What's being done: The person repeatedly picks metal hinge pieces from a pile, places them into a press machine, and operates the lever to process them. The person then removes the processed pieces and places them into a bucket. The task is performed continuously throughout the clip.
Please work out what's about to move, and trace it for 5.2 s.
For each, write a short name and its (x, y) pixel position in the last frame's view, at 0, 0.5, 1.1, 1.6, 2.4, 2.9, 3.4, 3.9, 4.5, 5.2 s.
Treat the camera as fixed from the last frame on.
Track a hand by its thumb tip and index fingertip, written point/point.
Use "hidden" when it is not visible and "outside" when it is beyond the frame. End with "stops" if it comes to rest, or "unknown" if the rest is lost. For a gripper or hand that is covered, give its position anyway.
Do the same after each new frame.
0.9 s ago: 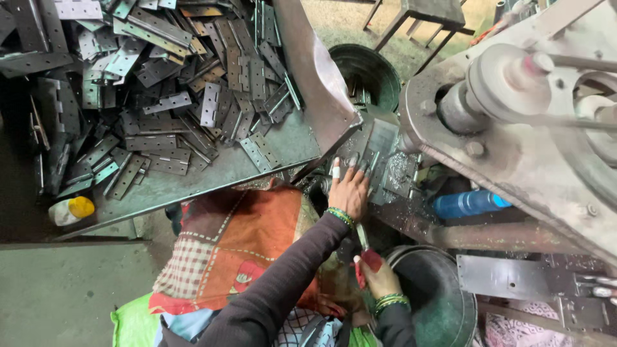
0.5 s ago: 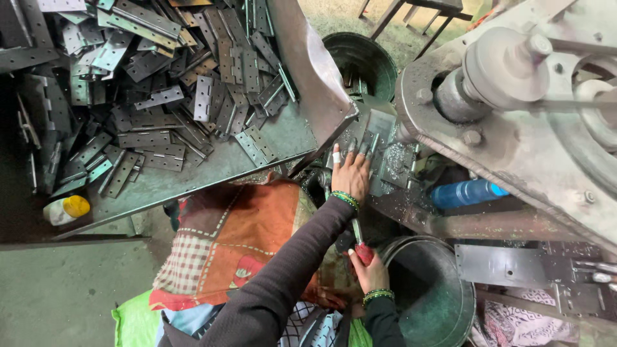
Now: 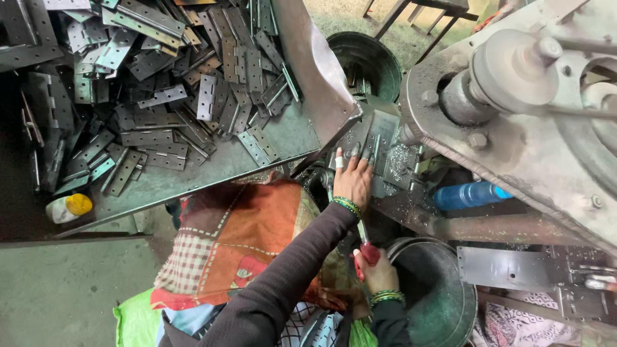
metal lever with red grip: (368, 251) (378, 242) (377, 245) (371, 248) (377, 243) (374, 248) (362, 253) (359, 253) (369, 246) (368, 244)
steel butt hinge: (371, 156) (372, 154) (377, 147) (378, 140) (377, 141) (379, 140) (381, 133) (380, 134) hidden hidden
left hand: (366, 178)/(370, 162) (369, 176)/(370, 162) (368, 169)/(371, 157) (365, 165)/(369, 150) (363, 171)/(369, 154) (363, 164)/(369, 147) (366, 162)/(370, 147) (362, 169)/(369, 150) (369, 165)/(370, 146) (272, 146)/(259, 125)
right hand: (357, 252)/(372, 253) (368, 247)/(386, 249) (366, 251)/(384, 256) (359, 248)/(363, 249) (367, 250)/(386, 252) (360, 252)/(363, 264) (351, 252)/(360, 250) (348, 252)/(361, 249) (357, 247)/(371, 251) (358, 246)/(371, 249)

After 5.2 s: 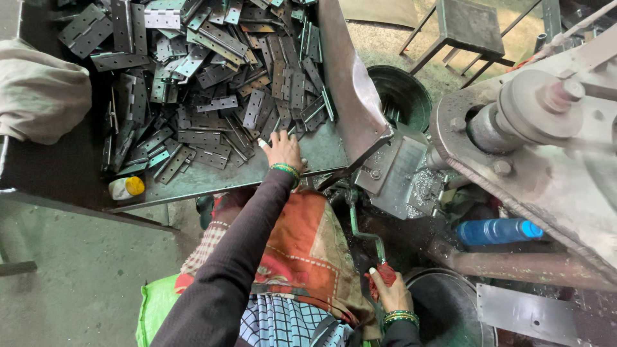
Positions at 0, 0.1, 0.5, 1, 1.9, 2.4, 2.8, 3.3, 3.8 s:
steel butt hinge: (285, 152) (285, 149) (289, 153) (292, 136) (385, 194) (392, 194) (392, 187) (394, 188) (394, 180)
left hand: (302, 161)/(292, 140) (302, 157)/(293, 138) (307, 165)/(303, 152) (306, 156)/(299, 138) (380, 215)/(401, 193) (387, 213)/(388, 187) (393, 209)/(391, 183) (391, 205)/(393, 182) (386, 198)/(391, 184)

